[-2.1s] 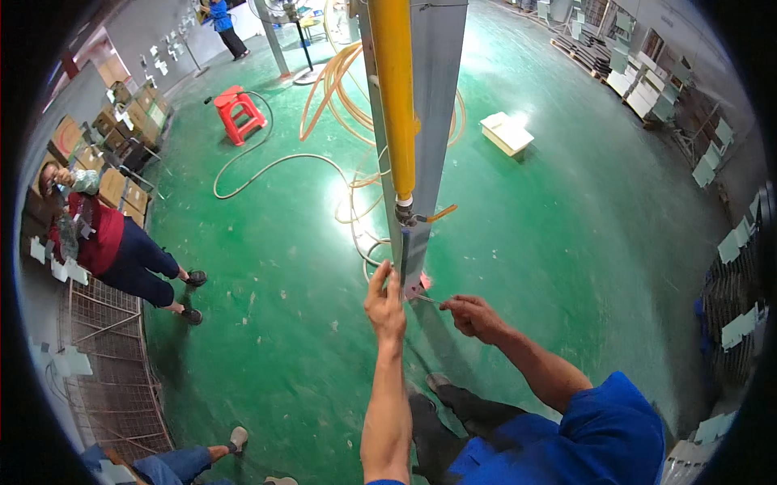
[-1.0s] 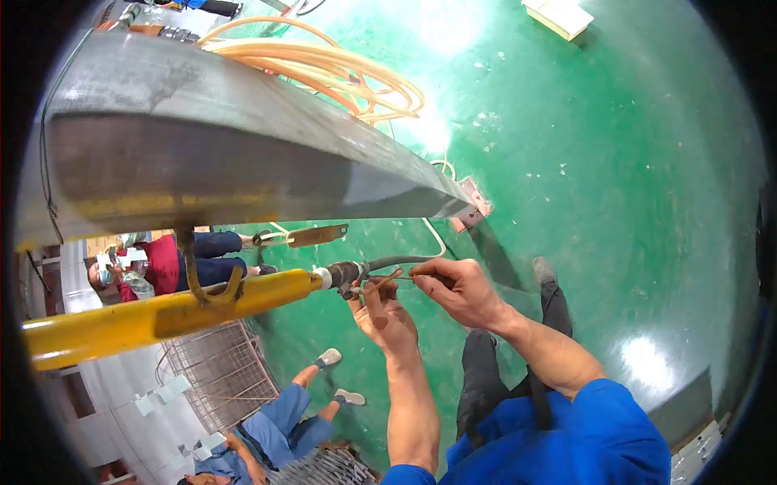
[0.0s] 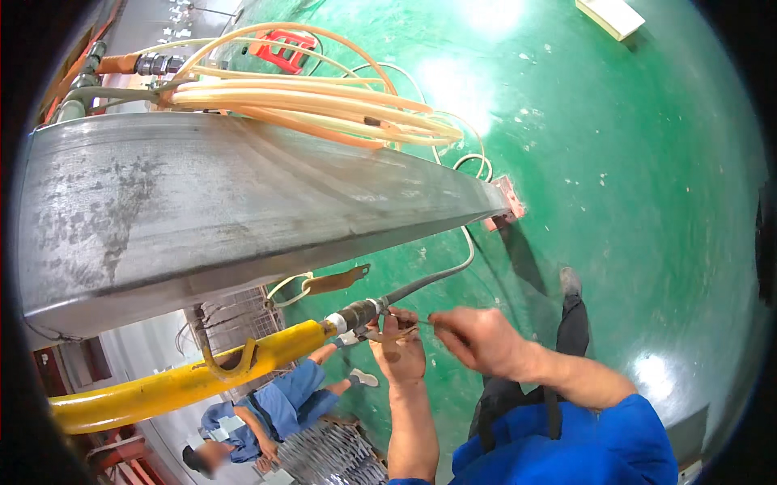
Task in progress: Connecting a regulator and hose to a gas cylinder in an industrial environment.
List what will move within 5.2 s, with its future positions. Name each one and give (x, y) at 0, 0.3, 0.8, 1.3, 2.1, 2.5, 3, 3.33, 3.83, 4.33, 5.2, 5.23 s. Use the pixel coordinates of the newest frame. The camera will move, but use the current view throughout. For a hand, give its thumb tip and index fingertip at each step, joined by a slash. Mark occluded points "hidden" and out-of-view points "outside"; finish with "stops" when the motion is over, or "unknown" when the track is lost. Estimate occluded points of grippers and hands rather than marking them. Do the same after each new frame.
thin metal screwdriver: (425, 323) (426, 314) (426, 316) (428, 318) (410, 321) (411, 321) (424, 323) (422, 331) (420, 324) (435, 323) (453, 280) (451, 279)
hose clamp with blue tab: (382, 306) (382, 305) (380, 307) (375, 307) (369, 309) (367, 310) (364, 303) (365, 301) (365, 300) (360, 305) (367, 296) (367, 295)
left hand: (388, 322)/(374, 308) (392, 321)/(378, 311) (397, 325)/(395, 318) (388, 324)/(391, 314) (377, 326)/(389, 319) (379, 330)/(387, 317) (372, 322)/(375, 308) (365, 322)/(374, 311) (367, 316)/(375, 304) (366, 320)/(371, 309) (366, 315)/(354, 285) (365, 311)/(354, 283)
right hand: (441, 339)/(431, 318) (442, 320)/(436, 313) (443, 327)/(430, 310) (440, 317)/(432, 327) (435, 345)/(421, 318) (432, 340)/(416, 312) (439, 324)/(425, 338) (432, 333)/(420, 346) (433, 326)/(413, 328) (453, 333)/(433, 330) (453, 285)/(447, 283) (454, 283)/(449, 280)

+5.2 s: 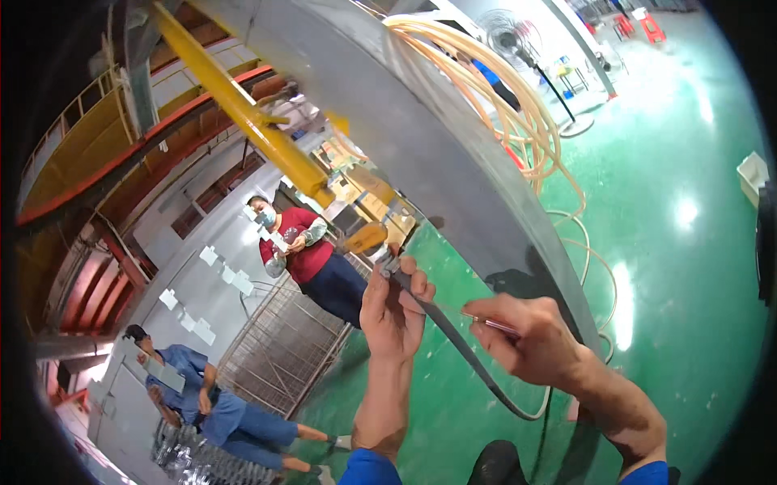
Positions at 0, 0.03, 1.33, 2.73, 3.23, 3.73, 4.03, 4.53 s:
thin metal screwdriver: (486, 321) (484, 314) (434, 286) (420, 280) (406, 285) stops
hose clamp with blue tab: (391, 267) (391, 267) (396, 259) (400, 256) (396, 259) (398, 257) (396, 257) (402, 254)
left hand: (373, 280)/(391, 247) (375, 277)/(392, 245) (383, 272)/(399, 236) (388, 268)/(402, 235) (387, 270)/(400, 237) (386, 269)/(401, 235) (385, 268)/(400, 238) (395, 268)/(400, 255)
right hand: (483, 332)/(477, 315) (485, 325)/(480, 308) (453, 293)/(444, 281) (453, 294)/(438, 280) (449, 299)/(424, 279) (454, 296)/(431, 281) (444, 299)/(425, 282) (448, 297)/(425, 281)

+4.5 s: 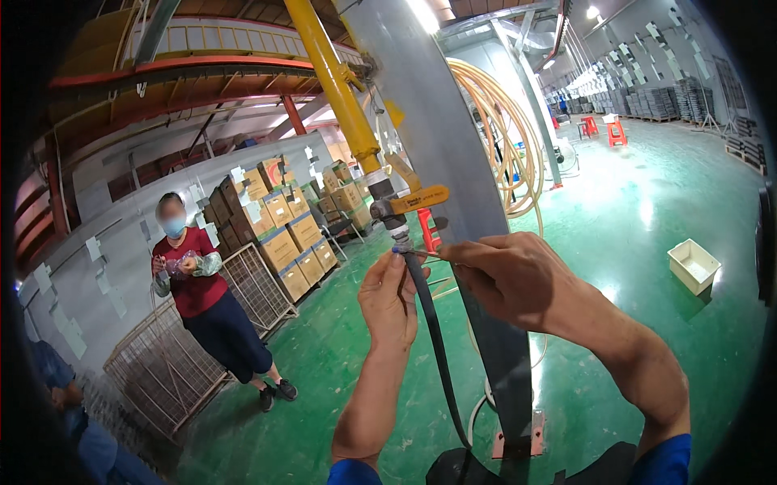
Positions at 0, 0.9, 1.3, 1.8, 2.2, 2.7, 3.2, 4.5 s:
thin metal screwdriver: (435, 255) (434, 256) (434, 254) (433, 257) (437, 257) (426, 255) (496, 224) (471, 318)
hose clamp with blue tab: (402, 247) (404, 246) (405, 245) (405, 246) (405, 247) (405, 246) (407, 247) (372, 251)
left hand: (393, 258)/(397, 249) (385, 252)/(396, 234) (386, 250)/(406, 231) (389, 250)/(410, 232) (389, 250)/(412, 234) (388, 250)/(411, 235) (404, 265)/(401, 247) (364, 259)/(362, 256)
right hand: (471, 271)/(451, 256) (469, 273)/(451, 257) (469, 272)/(451, 256) (470, 277)/(450, 257) (458, 270)/(466, 270) (460, 275)/(452, 253) (496, 250)/(499, 236) (486, 306)/(487, 305)

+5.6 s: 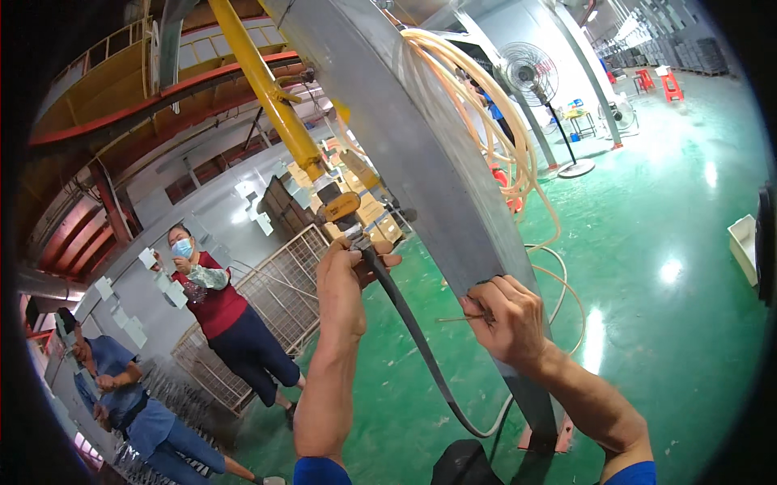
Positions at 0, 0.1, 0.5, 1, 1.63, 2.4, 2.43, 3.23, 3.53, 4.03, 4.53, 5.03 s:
thin metal screwdriver: (466, 318) (458, 299) (461, 275) (372, 245) (357, 266) (352, 263) (353, 263) (395, 255) (384, 248) (385, 248) (383, 250) (377, 250)
left hand: (352, 252)/(366, 239) (353, 252)/(369, 237) (345, 246)/(376, 232) (358, 242)/(383, 234) (380, 251)/(377, 237) (375, 254)/(377, 241) (374, 254)/(377, 241) (360, 243)/(368, 218) stops
right hand: (468, 302)/(478, 300) (459, 297)/(466, 293) (449, 277)/(452, 274) (372, 255)/(382, 245) (380, 254)/(379, 245) (379, 260)/(379, 251) (380, 257)/(378, 248) (394, 252)/(426, 251) (396, 252)/(417, 246) (403, 253)/(413, 244) (401, 257)/(416, 249) (407, 258)/(405, 249)

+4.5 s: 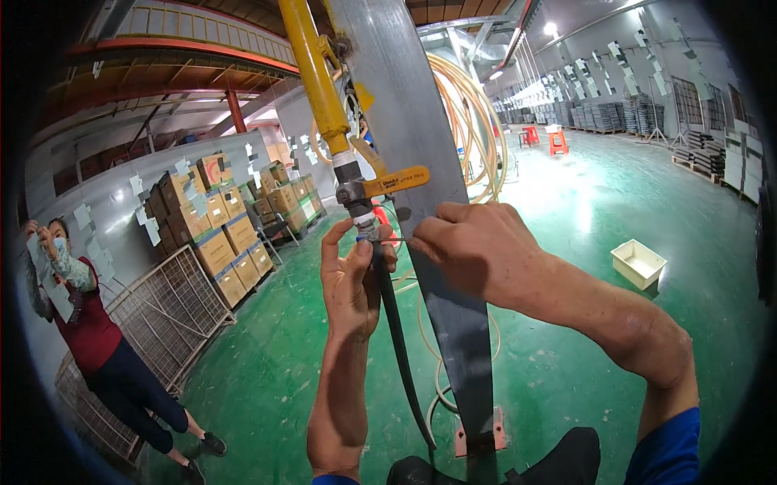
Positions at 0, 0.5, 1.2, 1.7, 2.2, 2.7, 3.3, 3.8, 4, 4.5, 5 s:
thin metal screwdriver: (398, 240) (394, 240) (444, 280) (465, 296) (460, 293) (459, 294) (457, 294) outside outside stops
left hand: (361, 242)/(348, 219) (361, 240)/(348, 218) (356, 243)/(343, 217) outside (487, 451)/(477, 438) (510, 433)/(500, 418) (483, 469)/(478, 455) (496, 399)/(456, 379) (475, 374)/(431, 356) (466, 363)/(426, 344) (470, 366)/(426, 346)
right hand: (424, 246)/(435, 239) (431, 246)/(430, 237) (451, 250)/(465, 241) (454, 305)/(480, 260) (451, 309)/(471, 257) (454, 306)/(473, 258) (469, 307)/(474, 288) outside outside stops

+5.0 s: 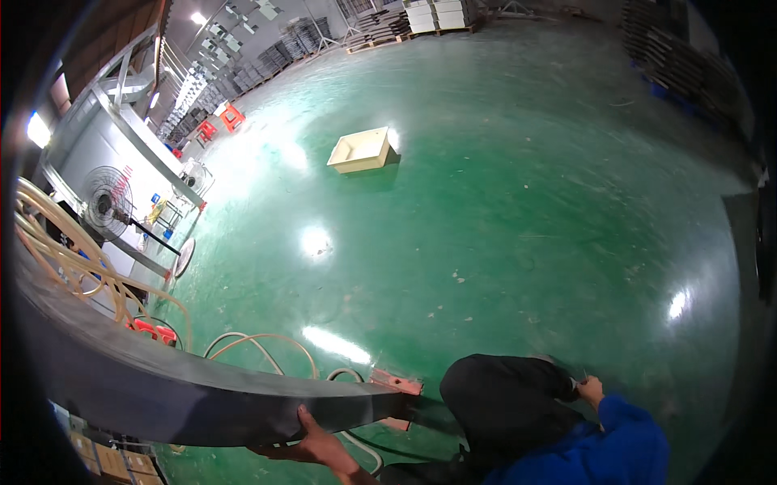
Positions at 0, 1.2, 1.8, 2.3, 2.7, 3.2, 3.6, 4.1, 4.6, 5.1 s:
thin metal screwdriver: (586, 377) (350, 329) hidden hidden hidden hidden hidden hidden hidden hidden
right hand: (579, 385)/(586, 385) (360, 310)/(364, 328) unknown

